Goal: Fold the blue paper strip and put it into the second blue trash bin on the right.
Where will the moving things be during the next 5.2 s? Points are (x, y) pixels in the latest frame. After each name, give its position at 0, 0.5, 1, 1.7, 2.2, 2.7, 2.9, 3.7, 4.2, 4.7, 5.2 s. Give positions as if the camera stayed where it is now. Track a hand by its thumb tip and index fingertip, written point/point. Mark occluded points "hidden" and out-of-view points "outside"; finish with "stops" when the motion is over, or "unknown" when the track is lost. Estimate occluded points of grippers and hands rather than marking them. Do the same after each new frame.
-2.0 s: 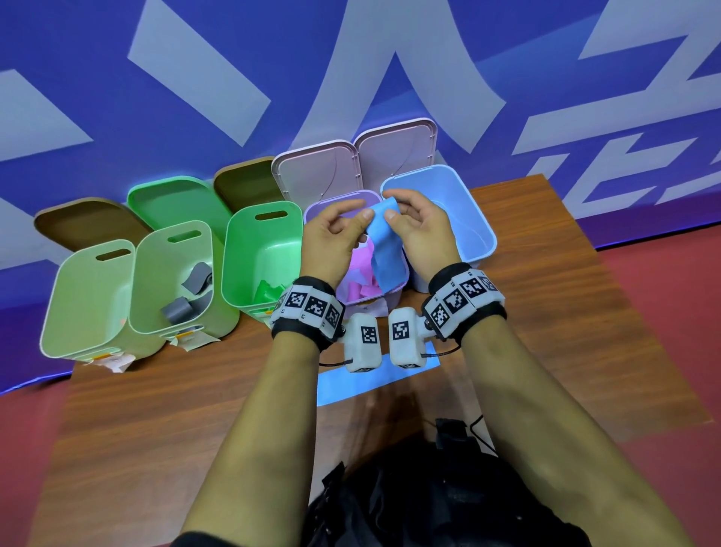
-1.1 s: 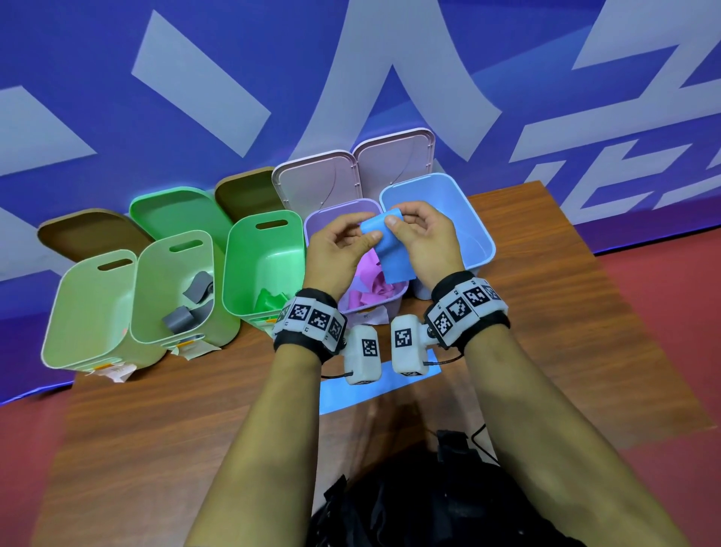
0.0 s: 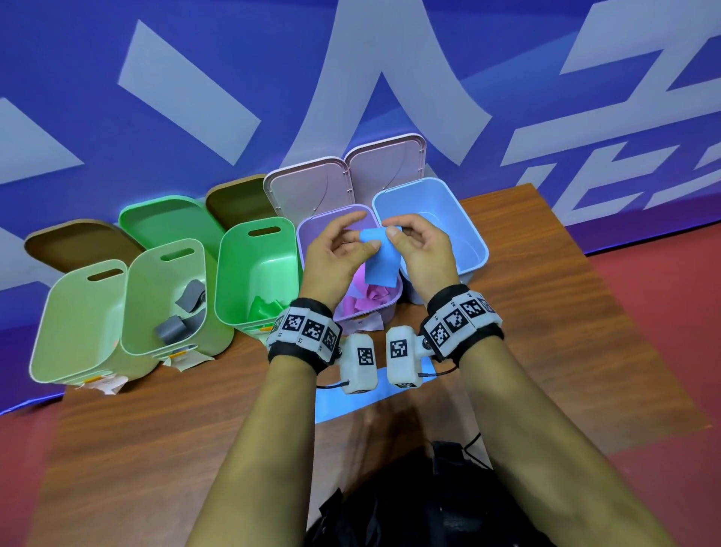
blue paper strip: (382, 256) (386, 253) (386, 251) (388, 249) (391, 235) (402, 246) (410, 249) (417, 271) hidden hidden hidden
left hand: (372, 247)/(365, 224) (376, 240)/(369, 230) (379, 249)/(373, 230) (390, 251)/(384, 239) (392, 237)/(389, 236) (395, 242)/(397, 247) (402, 249)/(405, 245) (401, 266)/(411, 259) (346, 299)/(354, 293) (278, 390)/(287, 382) (278, 417)/(287, 398)
right hand: (391, 231)/(387, 227) (396, 226)/(389, 225) (394, 234)/(390, 222) (399, 232)/(397, 237) (400, 221)/(400, 230) (410, 233)/(410, 246) (415, 238)/(420, 252) (421, 270)/(420, 255) (370, 293)/(359, 288) (298, 382)/(289, 382) (302, 402)/(290, 398)

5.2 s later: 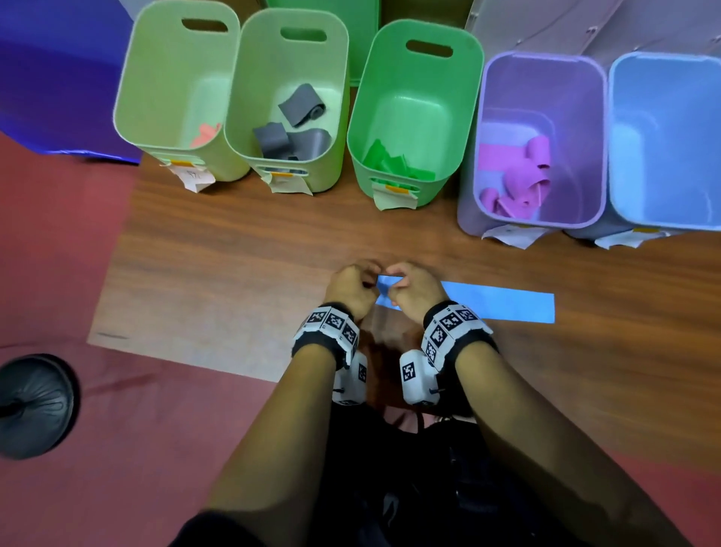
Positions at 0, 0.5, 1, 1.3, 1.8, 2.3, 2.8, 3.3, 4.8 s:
blue paper strip: (467, 300) (476, 293) (451, 231) (489, 176) (556, 159) (543, 164) (533, 168) (530, 165) (544, 165)
left hand: (369, 291)/(382, 275) (388, 278)/(391, 269) (461, 184)/(470, 174) (577, 111)/(588, 91) (704, 54)/outside (700, 48)/(710, 56) (675, 76)/(688, 65) (680, 46)/(659, 91) (653, 71)/(675, 75)
right hand: (398, 287)/(384, 276) (396, 270)/(397, 269) (486, 182)/(485, 185) (604, 122)/(624, 118) outside outside (711, 77)/(704, 73) (684, 90)/(679, 82) (691, 86)/(699, 50)

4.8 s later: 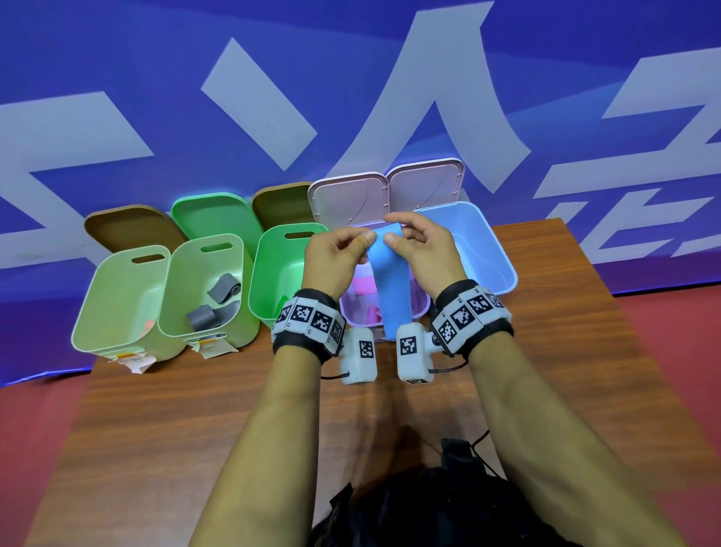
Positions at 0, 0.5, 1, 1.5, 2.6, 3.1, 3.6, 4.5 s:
blue paper strip: (392, 281) (394, 277) (395, 260) (398, 260) (400, 267) (394, 264) (394, 257) (391, 244)
left hand: (370, 234)/(376, 234) (375, 241)/(376, 229) (380, 235)/(379, 218) (375, 227)/(382, 228) (382, 246)/(382, 227) (384, 246)/(383, 223) (384, 237)/(383, 223) (379, 233)/(380, 228)
right hand: (389, 236)/(386, 221) (392, 228)/(391, 229) (398, 224)/(397, 230) (396, 226)/(397, 220) (394, 228)/(397, 230) (395, 231)/(395, 231) (394, 230)/(395, 229) (402, 226)/(399, 218)

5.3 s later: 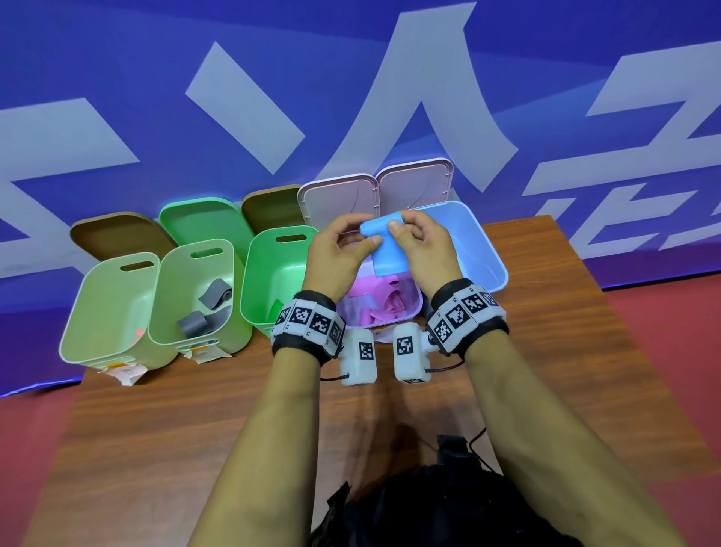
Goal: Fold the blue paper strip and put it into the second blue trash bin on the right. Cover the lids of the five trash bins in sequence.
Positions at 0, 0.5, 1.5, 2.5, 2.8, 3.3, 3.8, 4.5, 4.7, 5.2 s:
blue paper strip: (386, 245) (389, 242) (391, 241) (442, 246) (441, 262) (435, 276) hidden hidden hidden hidden
left hand: (376, 242)/(372, 222) (374, 231)/(379, 218) (390, 244)/(387, 241) (436, 250)/(437, 243) (424, 273)/(435, 263) (418, 275)/(430, 265) (313, 272)/(319, 266) (195, 286)/(206, 282) (150, 296)/(162, 292) (77, 279)/(82, 267)
right hand: (393, 222)/(393, 221) (396, 229)/(399, 218) (402, 235)/(404, 235) (435, 247)/(445, 250) (440, 276)/(442, 261) (446, 278)/(436, 267) (334, 272)/(326, 265) (210, 279)/(204, 275) (181, 288)/(174, 286) (121, 264)/(134, 247)

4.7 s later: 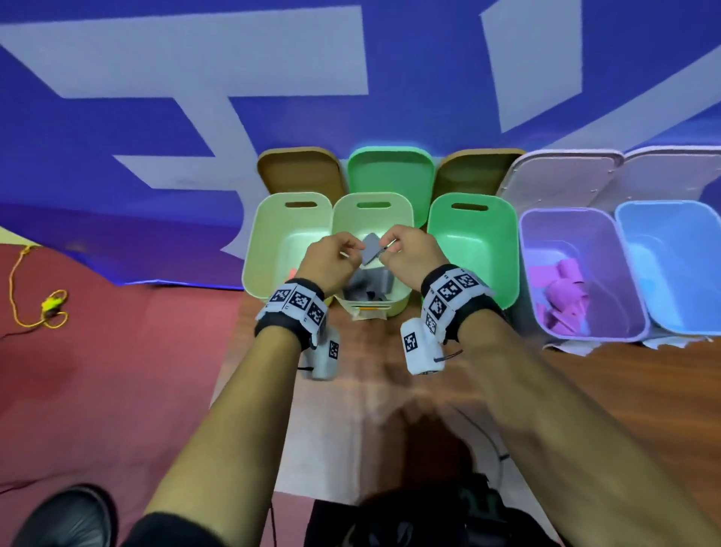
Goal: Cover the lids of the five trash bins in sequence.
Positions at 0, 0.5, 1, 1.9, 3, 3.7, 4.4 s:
brown bin lid: (302, 177) (302, 177) (308, 176) (282, 185) (283, 236) (286, 244) (280, 242)
left hand: (350, 253)/(359, 250) (274, 216)/(274, 203) (265, 161)/(262, 166) (226, 180)/(228, 190) (251, 268)/(239, 248) (256, 285)/(243, 257) (259, 282)/(241, 253)
right hand: (386, 252)/(377, 248) (321, 210)/(329, 191) (320, 190)/(334, 173) (295, 202)/(312, 183) (295, 272)/(314, 260) (317, 287)/(318, 278) (307, 285)/(317, 275)

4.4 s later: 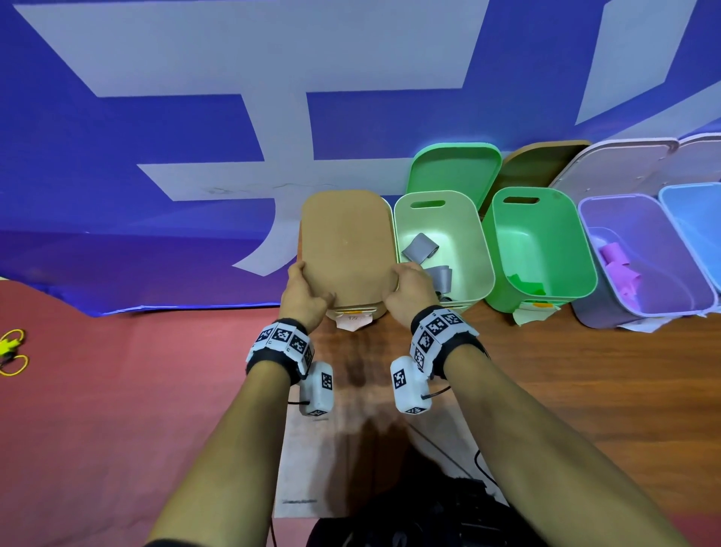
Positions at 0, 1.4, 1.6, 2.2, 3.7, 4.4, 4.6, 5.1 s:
green bin lid: (454, 174) (454, 174) (454, 174) (454, 174) (450, 170) (456, 226) (449, 239) (447, 245)
left hand: (333, 293)/(304, 263) (334, 286)/(301, 252) (334, 290)/(301, 257) (377, 240)/(364, 214) (415, 199)/(400, 174) (443, 278)/(411, 239) (431, 286)/(402, 249) (427, 291)/(404, 257)
right hand: (391, 290)/(394, 279) (392, 276)/(386, 256) (394, 279)/(386, 255) (426, 242)/(428, 220) (479, 190)/(500, 150) (491, 235)/(495, 236) (479, 260)/(488, 256) (486, 287)/(491, 262)

